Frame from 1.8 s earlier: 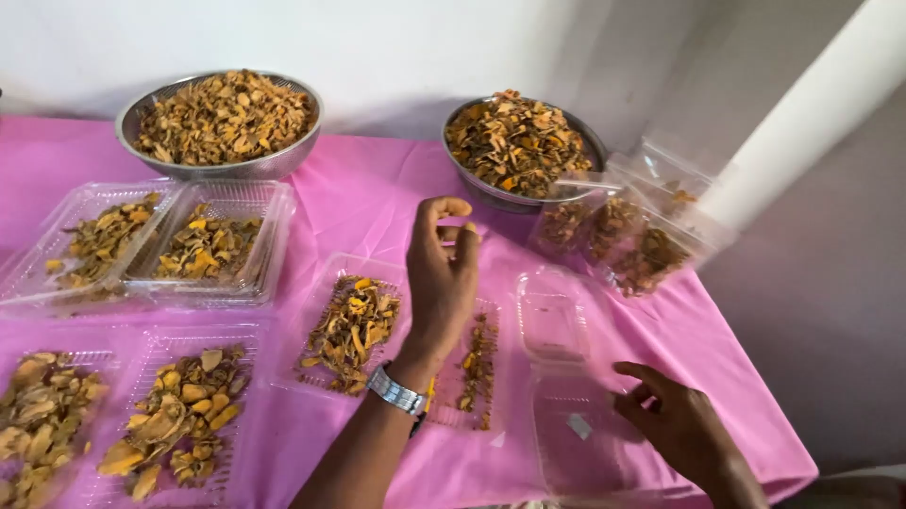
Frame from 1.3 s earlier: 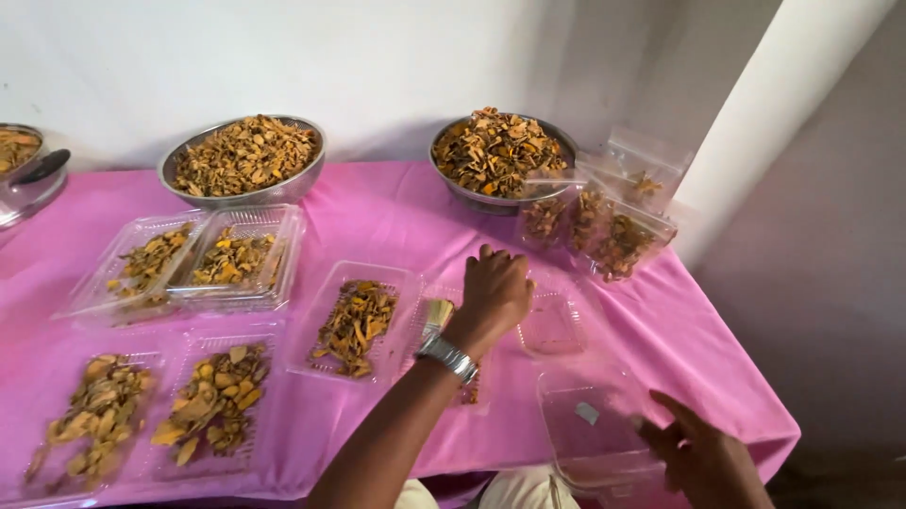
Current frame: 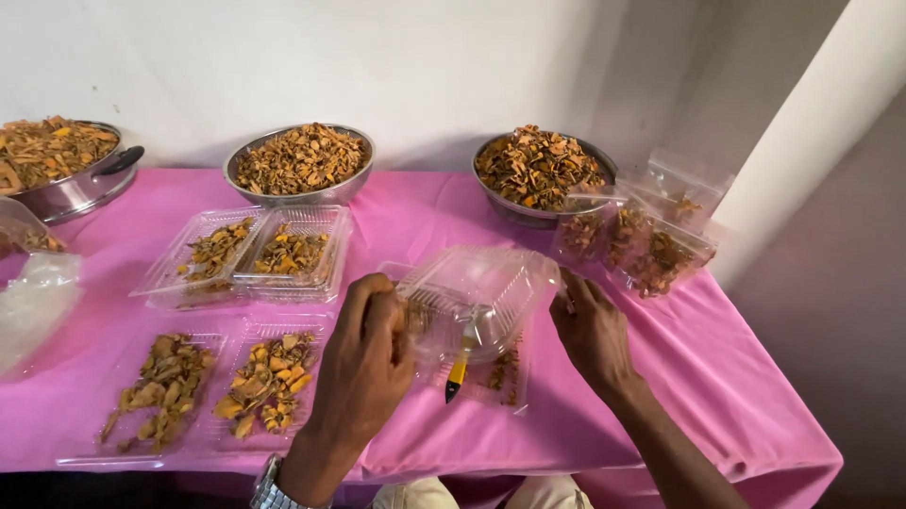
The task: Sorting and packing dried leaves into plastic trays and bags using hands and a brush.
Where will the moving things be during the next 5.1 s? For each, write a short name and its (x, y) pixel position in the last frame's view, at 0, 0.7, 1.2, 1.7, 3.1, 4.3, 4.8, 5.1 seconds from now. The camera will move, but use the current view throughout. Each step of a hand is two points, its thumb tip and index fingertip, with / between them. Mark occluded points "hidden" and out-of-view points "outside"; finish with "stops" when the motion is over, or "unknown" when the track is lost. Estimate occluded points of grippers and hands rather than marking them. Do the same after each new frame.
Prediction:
small clear clamshell box with white sticker: (478, 300) (572, 246) (601, 366) stops
clear clamshell tray with dried leaves: (460, 353) (460, 353) (460, 353) (460, 353) (437, 364) (439, 346) stops
left hand: (399, 334)/(400, 311) (483, 212)/(484, 212) (476, 298)/(467, 309) (412, 398)/(405, 383) (427, 284)/(432, 298) (448, 288)/(467, 258) (260, 359)/(274, 336) (332, 382)/(336, 378)
right hand: (565, 298)/(561, 263) (641, 319)/(647, 283) (688, 403)/(696, 378) (517, 303)/(504, 283) (437, 429)/(429, 429) (611, 390)/(594, 348) (590, 391)/(573, 352) (536, 357)/(523, 322)

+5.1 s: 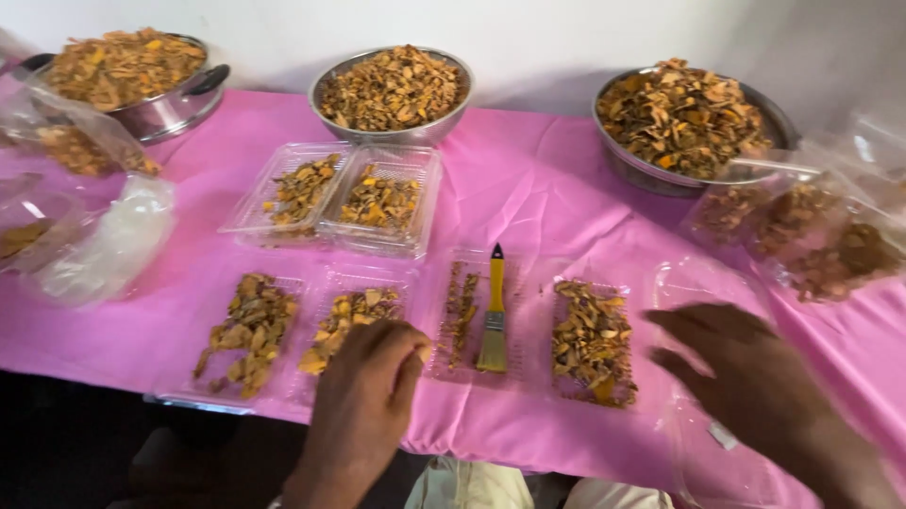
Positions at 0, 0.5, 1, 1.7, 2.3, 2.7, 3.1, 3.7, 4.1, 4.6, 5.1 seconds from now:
clear clamshell tray with dried leaves: (535, 328) (535, 328) (535, 328) (535, 328) (535, 328) (503, 335) (521, 325) (526, 311) stops
yellow-handled brush: (495, 307) (494, 303) (598, 265) (709, 160) (786, 192) (754, 223) (737, 249) (773, 243) (776, 246) (744, 254) (719, 260)
left hand: (420, 355)/(424, 352) (432, 380)/(416, 395) (542, 340)/(534, 350) (711, 427)/(687, 409) (665, 365)/(670, 323) (638, 433)/(644, 393) (640, 391)/(667, 371) (569, 393)/(564, 352) (575, 348)/(572, 313) (578, 296)/(575, 288) (588, 293)/(588, 308)
right hand: (655, 356)/(641, 312) (487, 282)/(514, 290) (584, 253)/(582, 271) (713, 144)/(691, 161) (786, 177)/(752, 187) (752, 216)/(732, 224) (739, 238)/(720, 254) (767, 233)/(755, 242) (757, 242)/(746, 256) (730, 250)/(717, 266) (711, 264)/(700, 269)

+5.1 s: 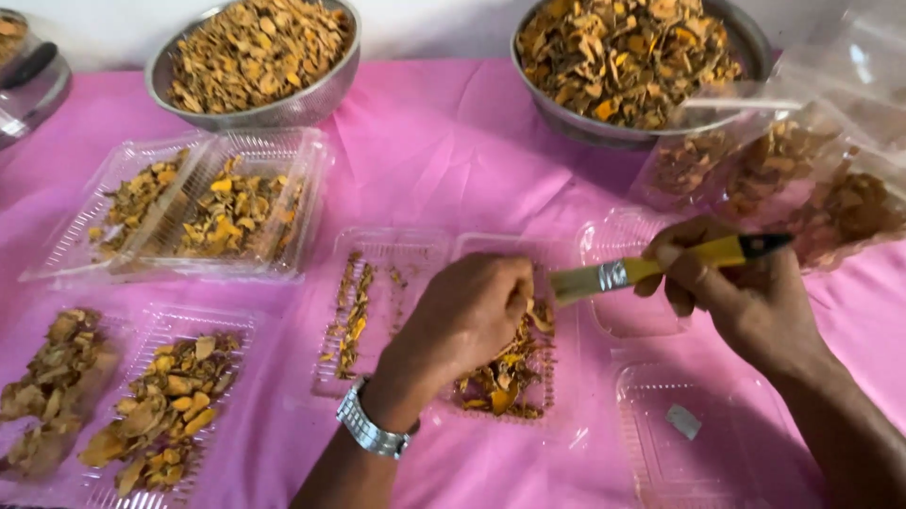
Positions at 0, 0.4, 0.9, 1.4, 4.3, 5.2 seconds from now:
yellow-handled brush: (665, 264) (662, 261) (659, 279) (752, 223) (714, 250) (754, 216)
dried leaf piece: (538, 314) (534, 308) (535, 315) (593, 300) (614, 308) (614, 308)
dried leaf piece: hidden hidden hidden hidden (578, 254) (677, 320)
left hand: (519, 296)/(519, 318) (530, 278)/(538, 287) (531, 266)/(532, 267) (600, 291)/(593, 303) (577, 258)/(585, 249) (522, 324)/(537, 310)
right hand: (666, 252)/(654, 256) (671, 254)/(647, 248) (663, 271)/(647, 271) (761, 203)/(757, 225) (730, 221)/(706, 272) (766, 195)/(731, 212)

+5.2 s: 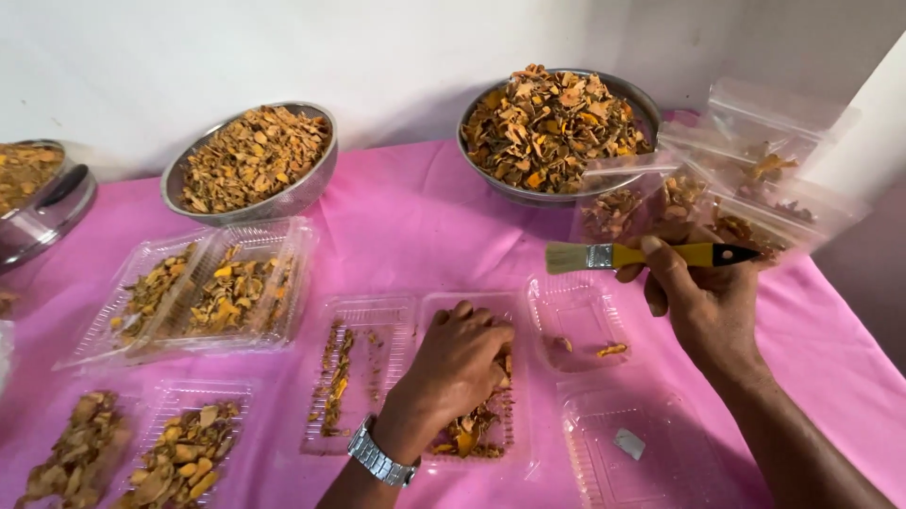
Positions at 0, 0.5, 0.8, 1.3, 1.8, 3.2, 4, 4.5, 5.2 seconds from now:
yellow-handled brush: (648, 256) (636, 270) (632, 278) (580, 307) (587, 290) (584, 300) (629, 260) (614, 261) (621, 279)
dried leaf piece: hidden hidden hidden (479, 316) (487, 311) (577, 351) stops
left hand: (490, 365)/(503, 351) (493, 370)/(498, 370) (490, 362)/(497, 363) (477, 309)/(490, 297) (483, 301)/(487, 290) (486, 321)/(492, 324) (538, 330)/(558, 317) unknown
right hand: (651, 239)/(633, 254) (635, 255)/(626, 267) (625, 264)/(614, 273) (581, 309)/(563, 298) (590, 288)/(575, 278) (581, 298)/(570, 296) (630, 246)/(614, 265) (619, 244)/(606, 265) (618, 262)/(604, 270)

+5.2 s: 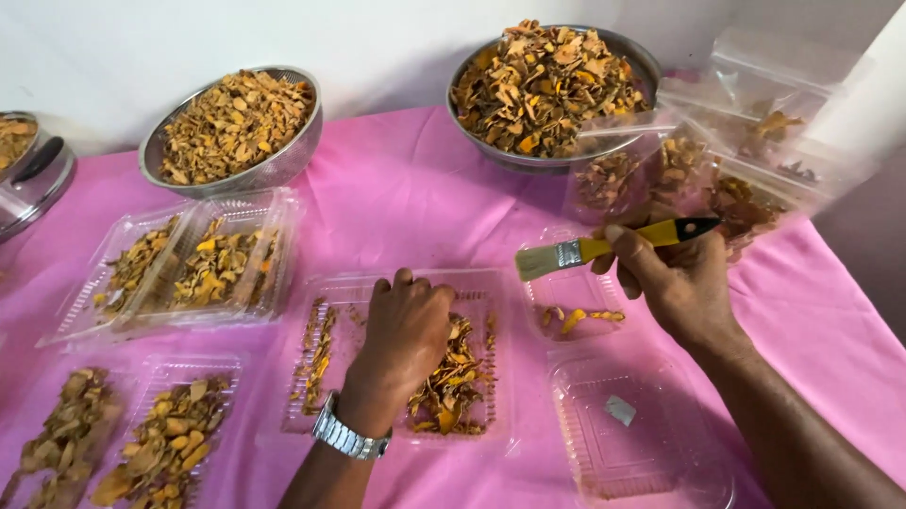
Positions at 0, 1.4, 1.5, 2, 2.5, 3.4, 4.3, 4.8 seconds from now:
yellow-handled brush: (616, 245) (575, 280) (579, 271) (623, 254) (635, 235) (575, 285) (659, 216) (626, 244)
dried leaf piece: hidden (471, 288) (474, 285) (488, 272) (601, 326) stops
dried leaf piece: hidden hidden hidden hidden hidden (485, 290) (525, 288) hidden
left hand: (430, 316)/(440, 319) (464, 275)/(472, 273) (468, 272)/(474, 271) (481, 275)/(487, 269) (475, 319)/(471, 326) (468, 297)/(485, 286) (508, 301)/(516, 293) (473, 343)/(472, 347)
right hand: (613, 227)/(598, 236) (572, 283)/(558, 270) (575, 284)/(560, 267) (622, 250)/(610, 252) (630, 222)/(624, 231) (570, 281)/(558, 279) (660, 206)/(658, 219) (623, 230)/(612, 235)

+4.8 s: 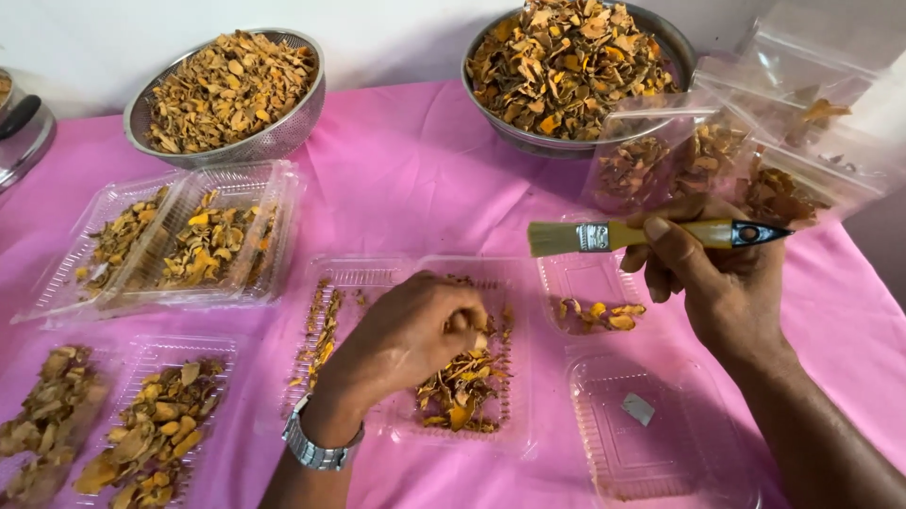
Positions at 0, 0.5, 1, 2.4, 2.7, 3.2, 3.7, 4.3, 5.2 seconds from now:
yellow-handled brush: (655, 236) (646, 240) (647, 241) (637, 256) (638, 257) (634, 259) (634, 259) (632, 259) (652, 232)
left hand: (484, 335)/(483, 339) (465, 350)/(480, 333) (488, 404)/(499, 353) (466, 315)/(469, 320) (439, 285)/(449, 278) (442, 303)/(462, 295) (436, 308)/(449, 303) (460, 309)/(466, 313) (506, 292)/(506, 287)
right hand: (655, 221)/(640, 226) (644, 226)/(639, 237) (645, 229)/(637, 237) (621, 250)/(616, 241) (620, 249)/(615, 240) (617, 253)/(615, 242) (616, 254)/(616, 244) (618, 255)/(613, 246) (645, 219)/(631, 225)

